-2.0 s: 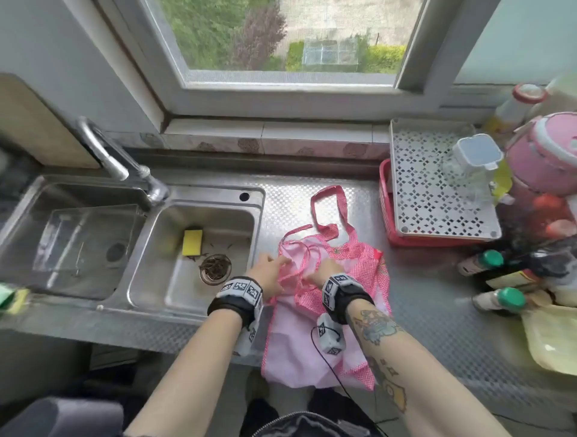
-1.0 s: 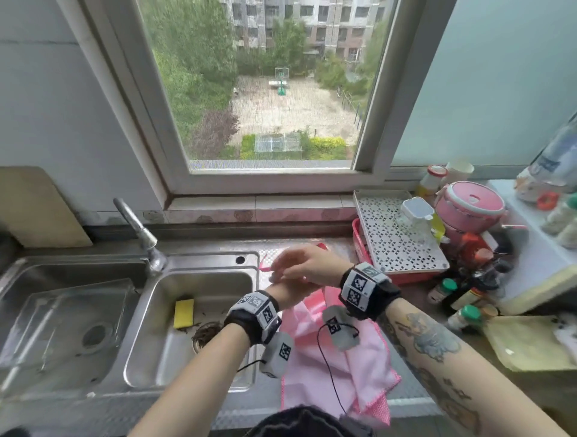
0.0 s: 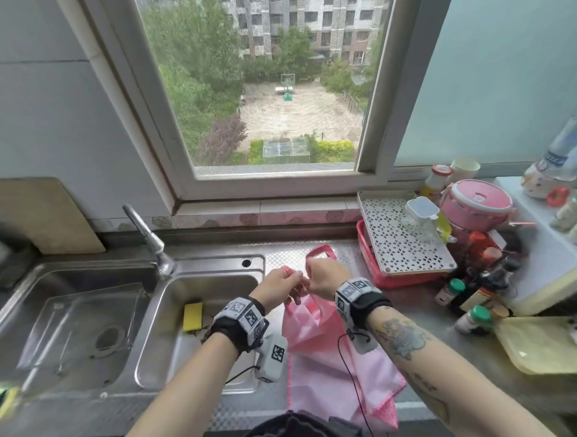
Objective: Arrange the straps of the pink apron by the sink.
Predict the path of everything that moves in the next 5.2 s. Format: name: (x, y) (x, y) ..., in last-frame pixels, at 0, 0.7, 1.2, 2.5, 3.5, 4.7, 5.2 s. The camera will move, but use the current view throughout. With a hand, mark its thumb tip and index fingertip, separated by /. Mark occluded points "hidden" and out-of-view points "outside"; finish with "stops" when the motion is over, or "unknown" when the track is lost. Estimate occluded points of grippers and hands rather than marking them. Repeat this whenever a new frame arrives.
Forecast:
pink checkered apron: (335, 351) (334, 346) (334, 337) (327, 354) (328, 356) (327, 353) (334, 352)
left hand: (300, 274)/(308, 288) (288, 271)/(298, 283) (275, 281)/(284, 291) (282, 294)/(281, 303) (308, 311)/(303, 306) (307, 312)/(309, 315) (312, 307)/(305, 308)
right hand: (298, 283)/(310, 280) (308, 266)/(309, 268) (344, 267)/(361, 276) (314, 289)/(303, 293) (303, 311)/(297, 299) (308, 301)/(305, 307) (305, 297)/(310, 319)

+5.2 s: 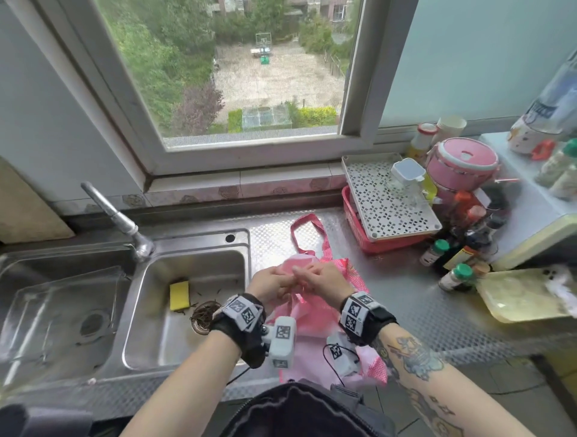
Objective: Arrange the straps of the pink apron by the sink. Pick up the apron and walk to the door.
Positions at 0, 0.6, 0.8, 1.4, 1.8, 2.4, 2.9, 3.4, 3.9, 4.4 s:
pink checkered apron: (323, 320) (318, 318) (318, 317) (316, 323) (312, 300) (331, 304) outside outside hidden hidden
left hand: (299, 278)/(291, 280) (290, 290)/(280, 291) (274, 282)/(274, 282) (266, 279)/(269, 278) (260, 247)/(262, 243) (310, 223)/(315, 232) outside unknown
right hand: (291, 269)/(297, 290) (317, 292)/(326, 305) (324, 272)/(327, 278) (298, 256)/(302, 253) (268, 222)/(267, 221) (432, 138)/(407, 130) unknown

